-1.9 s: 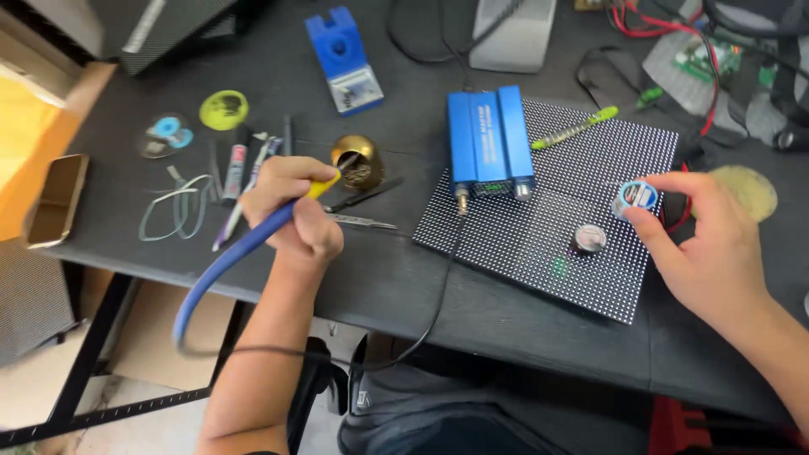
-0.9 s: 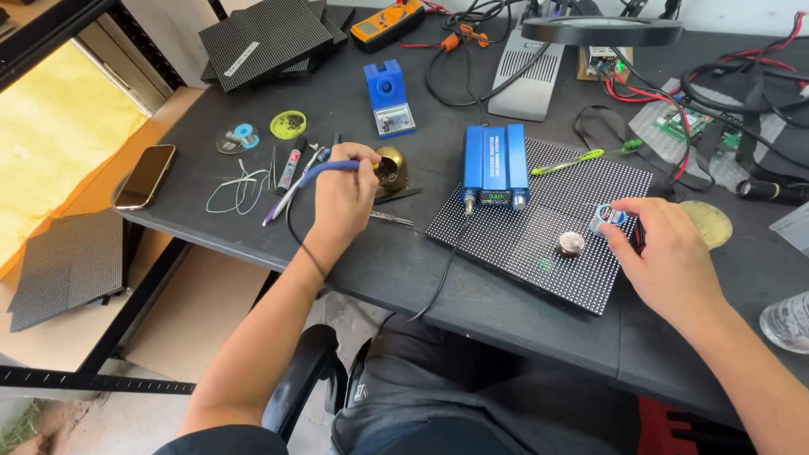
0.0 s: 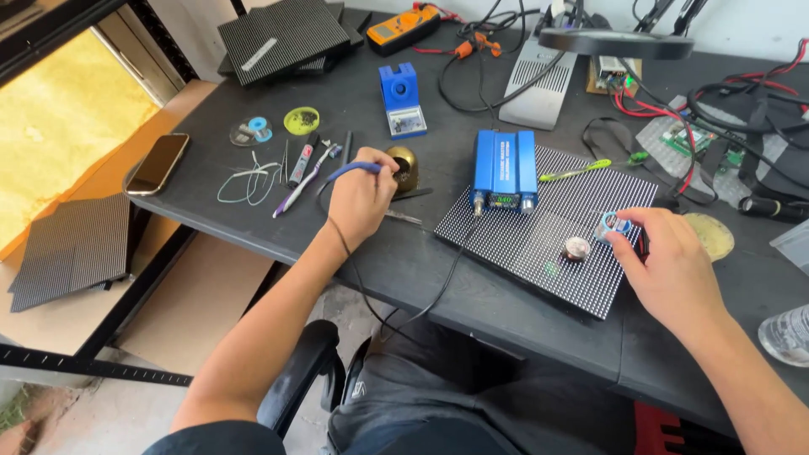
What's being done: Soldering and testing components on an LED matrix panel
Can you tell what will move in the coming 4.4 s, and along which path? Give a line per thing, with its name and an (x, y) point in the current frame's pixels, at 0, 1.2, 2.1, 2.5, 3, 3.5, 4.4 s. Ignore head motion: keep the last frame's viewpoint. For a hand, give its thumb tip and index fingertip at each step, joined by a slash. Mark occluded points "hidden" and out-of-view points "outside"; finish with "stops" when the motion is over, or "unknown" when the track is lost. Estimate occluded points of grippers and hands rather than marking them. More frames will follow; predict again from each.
blue and yellow soldering iron: (378, 168) (617, 314) (607, 293) (617, 285) (584, 309) (583, 306) (579, 317)
black tweezers: (412, 193) (412, 193) (489, 164) (557, 191) (547, 195) (545, 206) (546, 207)
left hand: (383, 170)/(390, 167) (389, 199)/(391, 198) (484, 186)/(500, 192) (553, 195)/(566, 208) (554, 200)/(564, 203) (556, 220)/(563, 209) (559, 222)/(564, 213)
right hand: (614, 239)/(621, 219) (587, 326)/(598, 309) (595, 327)/(590, 314) (607, 308)/(600, 312) (567, 316)/(569, 316) (572, 308)/(563, 312) (572, 322)/(558, 322)

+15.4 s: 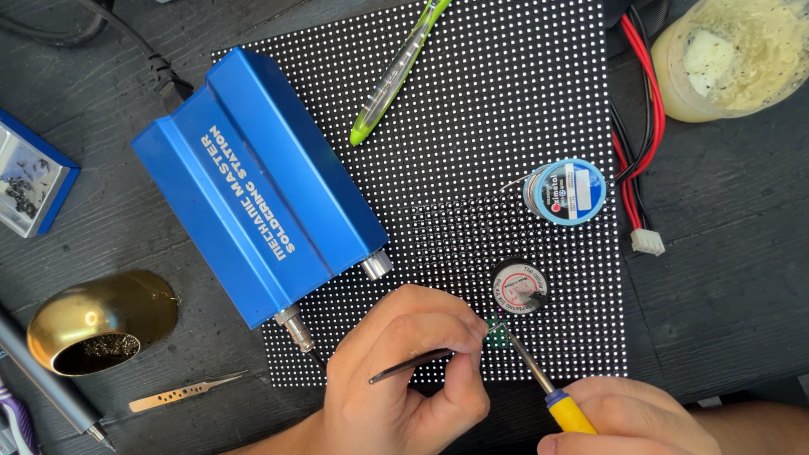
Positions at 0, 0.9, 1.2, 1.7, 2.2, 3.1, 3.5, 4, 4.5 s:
blue and yellow soldering iron: (570, 415) (571, 416) (571, 416) (572, 416) (571, 416) (573, 417) (589, 423) (597, 425) (600, 425)
right hand: outside/(545, 440) outside/(546, 440) outside/(546, 441) outside/(546, 440) outside/(546, 440) outside/(548, 441) outside/(568, 447) outside/(576, 448) outside/(576, 449)

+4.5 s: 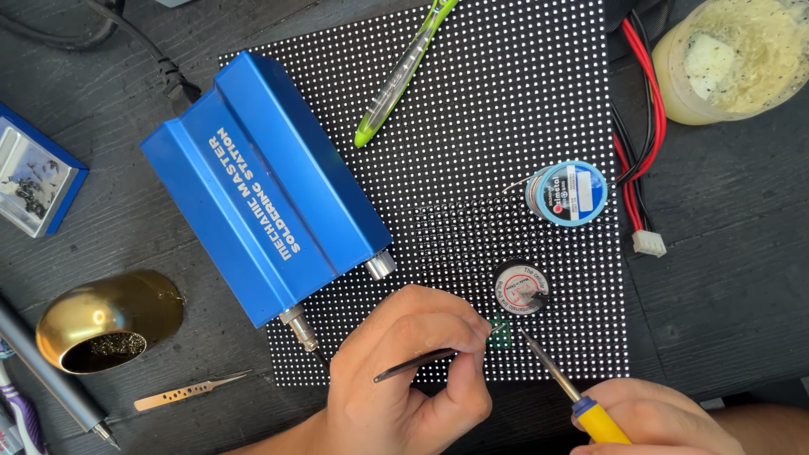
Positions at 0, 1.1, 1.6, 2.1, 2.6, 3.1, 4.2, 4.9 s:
blue and yellow soldering iron: (602, 425) (625, 428) outside outside outside outside outside outside
black tweezers: (422, 359) (388, 413) outside outside outside outside outside outside
left hand: (473, 337)/(473, 338) (452, 410)/(442, 407) outside outside outside outside outside outside
right hand: outside/(578, 449) outside outside unknown

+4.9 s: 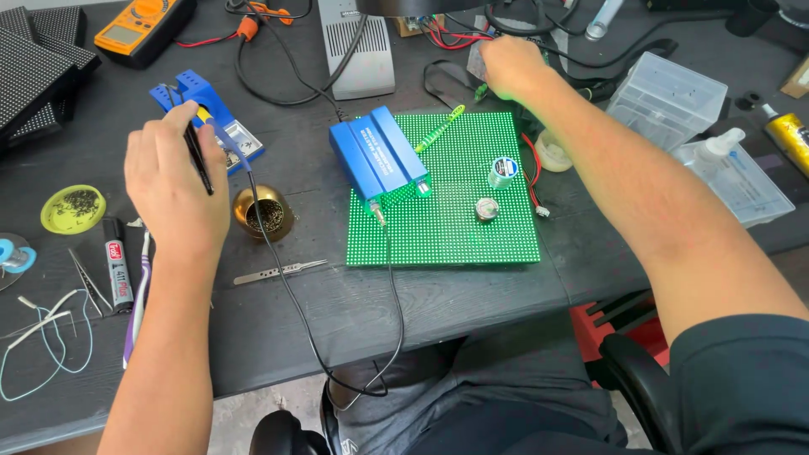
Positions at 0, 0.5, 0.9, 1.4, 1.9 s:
black tweezers: (196, 152) (195, 152) (201, 154) (215, 158) (214, 155)
left hand: (202, 127)/(189, 108) (202, 131)/(199, 116) (209, 132)/(202, 116) (220, 133)/(216, 117) (221, 133)/(218, 119)
right hand: (492, 71)/(493, 62) (495, 65)/(493, 64) (480, 65)/(492, 66) (472, 72)/(494, 65) (471, 75)/(497, 68)

